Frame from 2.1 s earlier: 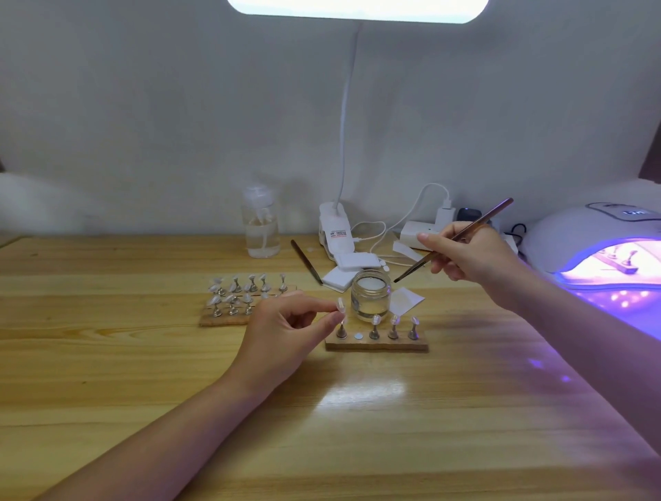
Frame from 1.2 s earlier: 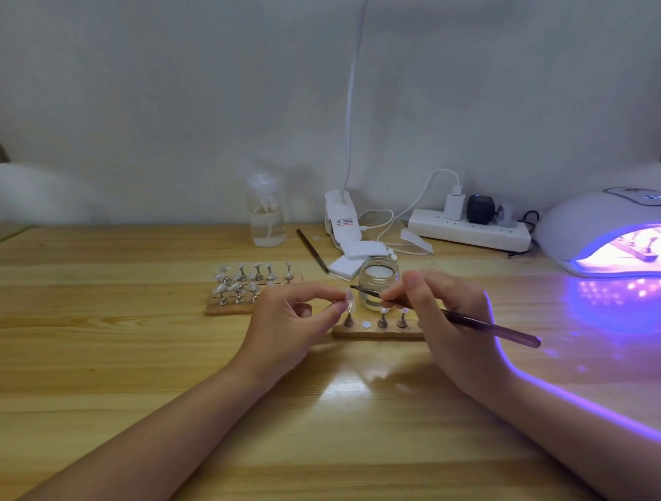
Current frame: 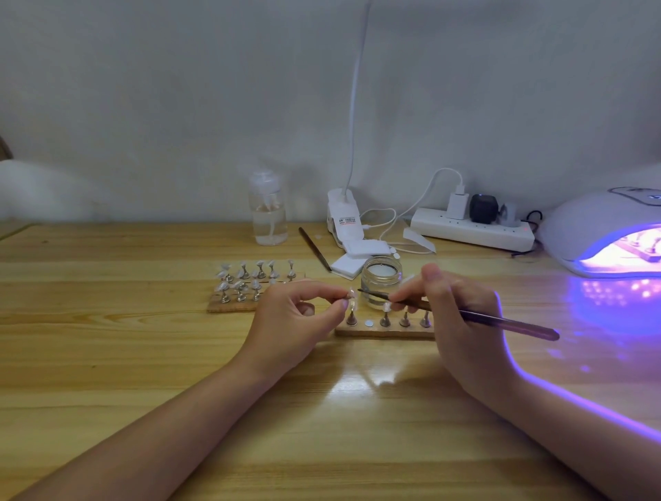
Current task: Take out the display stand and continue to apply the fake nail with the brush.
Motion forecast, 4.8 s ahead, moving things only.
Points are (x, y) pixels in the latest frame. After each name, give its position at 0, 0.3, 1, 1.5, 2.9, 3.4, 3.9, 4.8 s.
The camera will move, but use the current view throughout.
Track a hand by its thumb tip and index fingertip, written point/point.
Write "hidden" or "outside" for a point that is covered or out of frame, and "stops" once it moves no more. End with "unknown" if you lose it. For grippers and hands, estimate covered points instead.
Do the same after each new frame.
brown-handled nail brush: (459, 314) (458, 319) (472, 313) (451, 321) (455, 328) (456, 326) (454, 326) (450, 322)
right hand: (427, 264)/(392, 296) (423, 270)/(391, 308) (446, 263)/(402, 296) (424, 271)/(386, 295) (422, 277)/(387, 315) (423, 275)/(387, 316) (420, 275)/(387, 319) (408, 271)/(381, 311)

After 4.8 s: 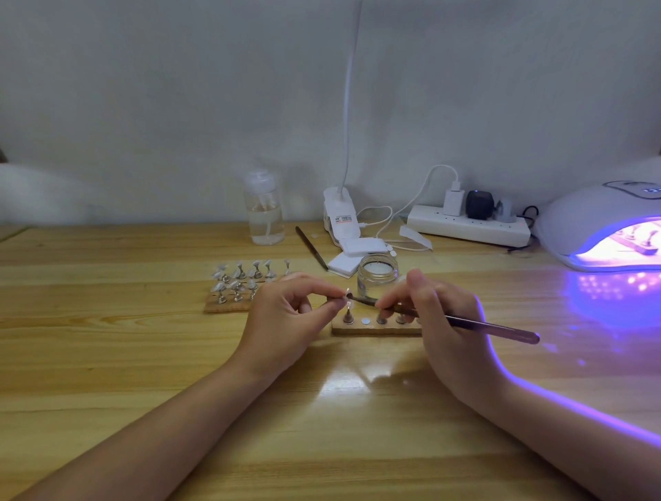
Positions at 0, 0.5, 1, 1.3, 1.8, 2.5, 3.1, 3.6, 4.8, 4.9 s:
brown-handled nail brush: (444, 318) (447, 315) (442, 319) (448, 315) (451, 316) (434, 317) (445, 322) (436, 318) (458, 308) (458, 308)
left hand: (347, 303)/(350, 297) (340, 293)/(351, 289) (343, 295)/(353, 278) (344, 296)/(355, 281) (341, 293)/(352, 276) (338, 295)/(349, 279) (339, 294)/(351, 280) (342, 294)/(347, 292) (343, 296)/(348, 287) (344, 293)/(347, 286)
right hand: (402, 268)/(376, 308) (420, 269)/(383, 294) (411, 271)/(375, 305) (418, 270)/(383, 297) (419, 267)/(385, 301) (401, 273)/(372, 300) (404, 275)/(376, 313) (404, 273)/(375, 294) (437, 252)/(388, 281) (438, 256)/(387, 286)

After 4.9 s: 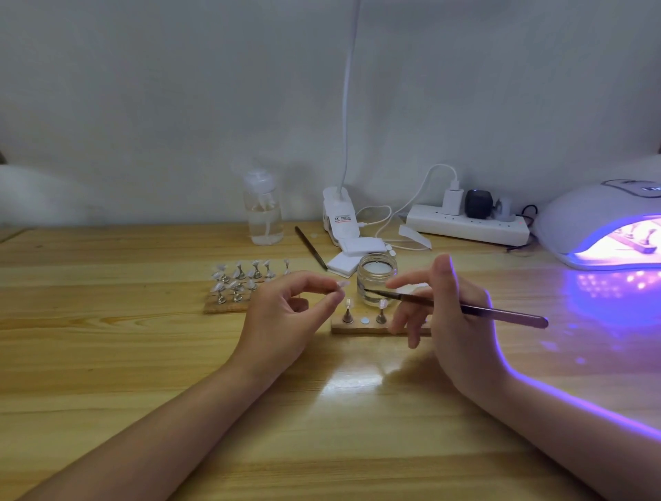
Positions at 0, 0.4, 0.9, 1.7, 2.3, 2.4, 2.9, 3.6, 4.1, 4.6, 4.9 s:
brown-handled nail brush: (456, 307) (414, 308) (408, 317) (403, 315) (410, 313) (408, 314) (408, 317) (408, 322) (469, 263) (418, 225) (400, 234)
fake nail on metal holder: (341, 286) (352, 297) (361, 301) (365, 311) stops
fake nail on metal holder: (381, 312) (381, 312) (381, 312) (381, 312) (381, 312) (380, 306) (380, 301) (369, 303) (352, 288) (346, 286) (344, 286)
left hand: (343, 293)/(346, 286) (357, 304)/(364, 301) (362, 313)/(373, 301) (358, 327)/(357, 280) (354, 325)/(354, 281) (353, 324)/(354, 282) (353, 323)/(351, 279) (367, 310)/(373, 299) (350, 302)/(359, 290) (346, 299)/(357, 290) (346, 299)/(355, 294)
right hand: (437, 256)/(386, 285) (360, 306)/(366, 273) (355, 310)/(360, 283) (361, 311)/(363, 289) (368, 308)/(376, 288) (368, 310)/(376, 290) (366, 304)/(371, 286) (360, 310)/(364, 286) (434, 232)/(408, 237) (376, 219)/(395, 243) (361, 229)/(384, 252)

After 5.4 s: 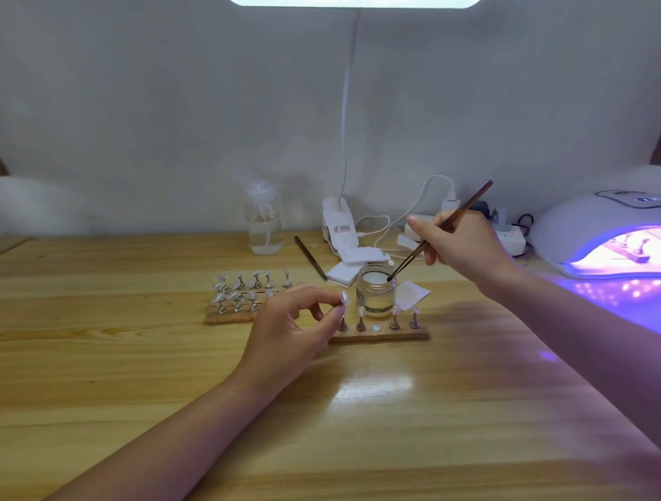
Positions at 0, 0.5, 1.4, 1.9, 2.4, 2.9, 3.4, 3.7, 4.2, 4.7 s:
brown-handled nail brush: (440, 230) (448, 228) (441, 321) (440, 328) (440, 330) (456, 328) (441, 325) (448, 326) (439, 326) (455, 326)
right hand: (408, 212)/(420, 243) (419, 206)/(431, 236) (403, 285)/(380, 299) (403, 288)/(378, 312) (402, 286)/(379, 312) (426, 281)/(392, 319) (413, 281)/(379, 313) (420, 281)/(384, 321) (412, 283)/(378, 316) (422, 281)/(391, 327)

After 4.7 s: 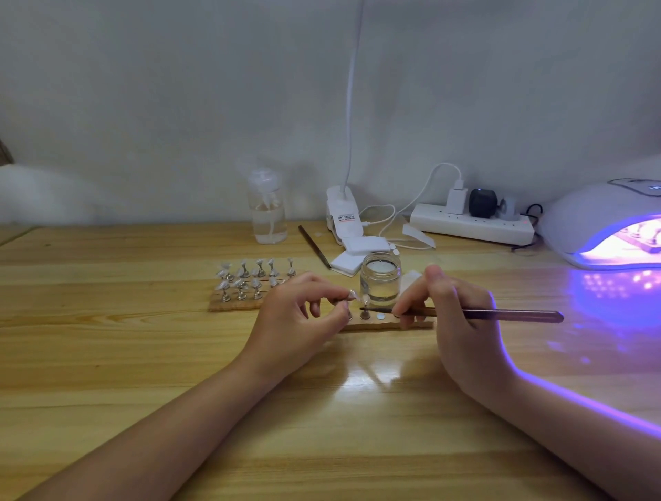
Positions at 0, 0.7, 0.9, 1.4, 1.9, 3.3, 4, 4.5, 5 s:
brown-handled nail brush: (462, 313) (458, 312) (462, 312) (453, 316) (450, 324) (447, 321) (451, 325) (463, 316) (453, 320)
right hand: (429, 267)/(397, 314) (425, 268)/(393, 313) (431, 267)/(397, 317) (411, 274)/(390, 296) (407, 277)/(384, 310) (409, 277)/(379, 312) (409, 281)/(381, 317) (438, 258)/(393, 287) (413, 277)/(381, 314)

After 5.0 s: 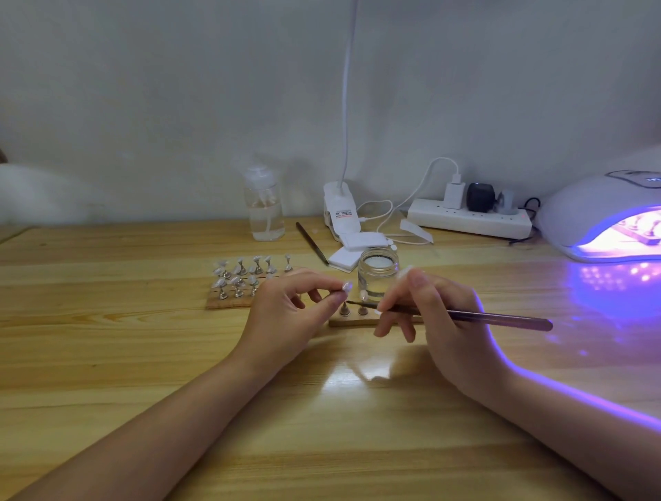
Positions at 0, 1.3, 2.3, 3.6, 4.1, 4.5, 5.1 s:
brown-handled nail brush: (449, 314) (441, 314) (439, 313) (443, 314) (443, 314) (436, 315) (436, 320)
right hand: (409, 271)/(378, 309) (401, 273)/(375, 306) (398, 273)/(372, 304) (400, 275)/(375, 308) (396, 272)/(376, 291) (391, 273)/(365, 269) (387, 281)/(360, 297)

